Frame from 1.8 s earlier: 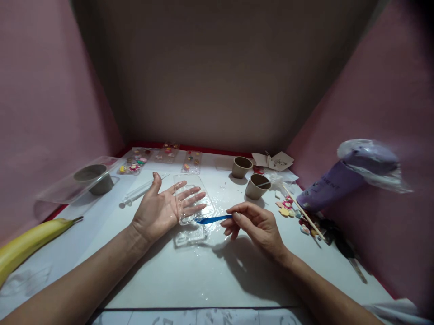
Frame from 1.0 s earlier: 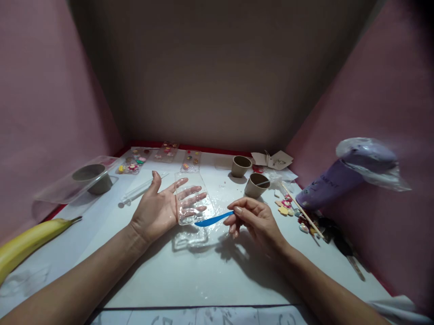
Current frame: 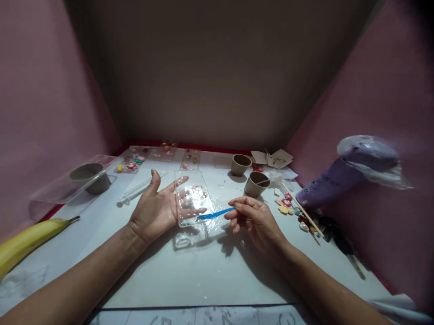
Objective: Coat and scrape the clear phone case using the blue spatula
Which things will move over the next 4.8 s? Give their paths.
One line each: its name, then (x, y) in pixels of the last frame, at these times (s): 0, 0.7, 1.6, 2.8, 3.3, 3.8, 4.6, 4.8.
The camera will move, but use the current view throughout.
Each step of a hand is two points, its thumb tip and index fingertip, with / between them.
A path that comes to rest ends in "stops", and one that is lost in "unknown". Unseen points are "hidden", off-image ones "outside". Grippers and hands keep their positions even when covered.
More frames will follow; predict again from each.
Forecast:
clear phone case: (194, 199) (198, 201) (200, 208) (203, 215) (203, 215) (203, 219) stops
blue plastic spatula: (219, 213) (219, 200) (224, 191) (221, 188) stops
left hand: (159, 171)/(188, 176) (165, 171)/(195, 178) (172, 175)/(204, 185) (172, 175)/(210, 191) (173, 176)/(210, 191) (175, 177)/(212, 193) stops
right hand: (233, 202)/(232, 204) (238, 207)/(233, 203) (241, 198)/(237, 195) (238, 192)/(234, 189) (238, 192)/(234, 189) stops

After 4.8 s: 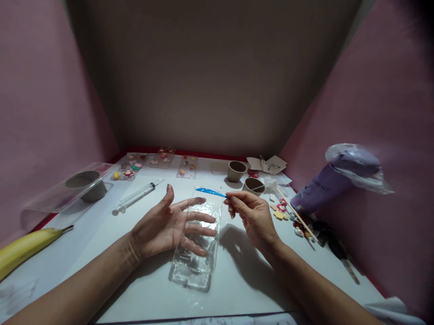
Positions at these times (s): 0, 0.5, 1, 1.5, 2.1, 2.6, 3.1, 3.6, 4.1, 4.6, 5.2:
right hand: (231, 197)/(228, 194) (232, 196)/(229, 193) (232, 197)/(229, 193) (233, 196)/(230, 193) (233, 196)/(230, 193) (233, 198)/(230, 195) (234, 198)/(231, 195) (235, 200)/(231, 196) (234, 201)/(230, 198) (233, 208)/(225, 204) (241, 208)/(237, 203)

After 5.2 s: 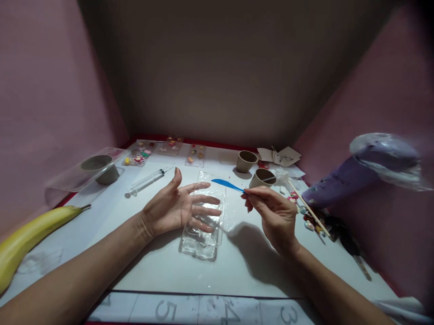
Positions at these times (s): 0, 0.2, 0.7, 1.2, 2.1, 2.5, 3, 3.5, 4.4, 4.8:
clear phone case: (207, 205) (204, 202) (199, 192) (197, 187) (197, 188) (201, 193) (198, 192) (190, 186) (205, 199) (206, 199)
blue plastic spatula: (231, 186) (229, 199) (223, 212) (221, 207) (224, 198) (226, 191) (227, 194) (225, 203) (233, 186) (229, 192)
left hand: (180, 168)/(213, 183) (178, 167)/(202, 180) (166, 162)/(193, 173) (160, 161)/(188, 168) (164, 161)/(191, 168) (173, 164)/(196, 175) (172, 163)/(193, 174) (161, 159)/(185, 166) (174, 166)/(206, 177) (173, 166)/(207, 176)
right hand: (251, 196)/(247, 191) (252, 196)/(248, 196) (237, 210)/(232, 209) (239, 205)/(236, 203) (245, 199)/(241, 198) (246, 199)/(242, 194) (248, 198)/(244, 194) (246, 200)/(242, 199) (251, 196)/(252, 185) (249, 196)/(248, 191)

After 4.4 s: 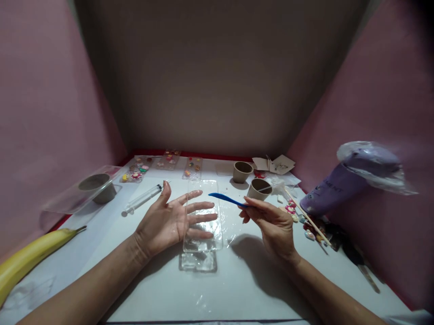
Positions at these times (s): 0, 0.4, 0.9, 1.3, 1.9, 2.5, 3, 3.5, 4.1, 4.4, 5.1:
clear phone case: (203, 214) (204, 215) (204, 214) (204, 215) (201, 210) (198, 205) (193, 203) (190, 200) (191, 200) (191, 200) (203, 212)
blue plastic spatula: (229, 200) (226, 206) (229, 205) (226, 204) (238, 200) (238, 215) (218, 224) (218, 220) (215, 223) (212, 223) (231, 195)
left hand: (172, 183)/(204, 191) (170, 183)/(204, 190) (170, 182)/(203, 189) (169, 181)/(204, 189) (166, 179)/(200, 186) (163, 179)/(191, 186) (157, 178)/(183, 182) (153, 178)/(180, 181) (153, 177)/(180, 181) (153, 178)/(181, 181) (169, 182)/(199, 188)
right hand: (247, 209)/(248, 198) (246, 209)/(245, 205) (244, 204)/(244, 199) (241, 205)/(242, 199) (250, 200)/(252, 195) (250, 207)/(248, 203) (233, 221)/(230, 218) (234, 224)/(230, 221) (234, 230)/(228, 225) (234, 229)/(229, 223) (247, 205)/(247, 199)

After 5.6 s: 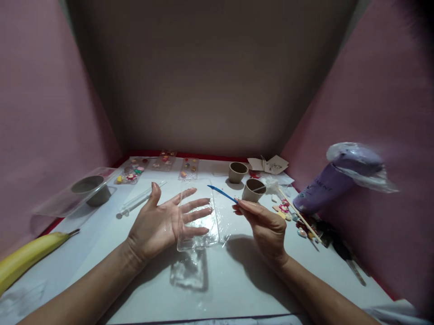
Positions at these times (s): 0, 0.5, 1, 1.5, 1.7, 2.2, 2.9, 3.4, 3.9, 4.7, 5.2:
clear phone case: (198, 214) (194, 212) (191, 205) (194, 209) (193, 207) (189, 203) (190, 204) (190, 204) (191, 206) stops
blue plastic spatula: (227, 195) (220, 200) (228, 195) (227, 210) (223, 223) (218, 224) (216, 229) (214, 224) stops
left hand: (162, 183)/(196, 189) (155, 181)/(193, 186) (150, 178)/(186, 180) (162, 182)/(191, 188) (160, 181)/(188, 187) (153, 181)/(180, 184) (155, 181)/(180, 183) (154, 181)/(182, 183) (156, 182)/(183, 184) stops
right hand: (241, 209)/(241, 203) (238, 218)/(233, 214) (245, 212)/(242, 206) (243, 208)/(240, 204) (241, 215)/(236, 212) (238, 228)/(228, 223) (237, 237)/(225, 232) (237, 228)/(230, 221) (238, 219)/(233, 216) stops

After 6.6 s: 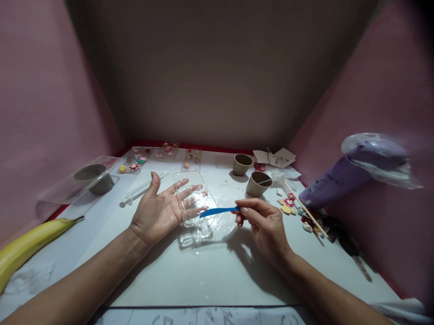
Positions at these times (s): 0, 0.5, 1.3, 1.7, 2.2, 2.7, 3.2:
clear phone case: (196, 199) (197, 199) (190, 196) (189, 195) (186, 191) (186, 193) (188, 194)
blue plastic spatula: (220, 210) (222, 205) (222, 221) (218, 226) (215, 221) (220, 210) (221, 211)
left hand: (159, 171)/(189, 177) (159, 172)/(189, 178) (159, 170)/(185, 176) (155, 168)/(183, 175) (147, 166)/(177, 171) (146, 167)/(176, 172) (149, 168)/(180, 174)
right hand: (241, 207)/(237, 203) (242, 203)/(240, 198) (240, 210)/(236, 209) (233, 218)/(225, 216) (236, 218)/(230, 226) (233, 211)/(229, 215) (234, 211)/(228, 213)

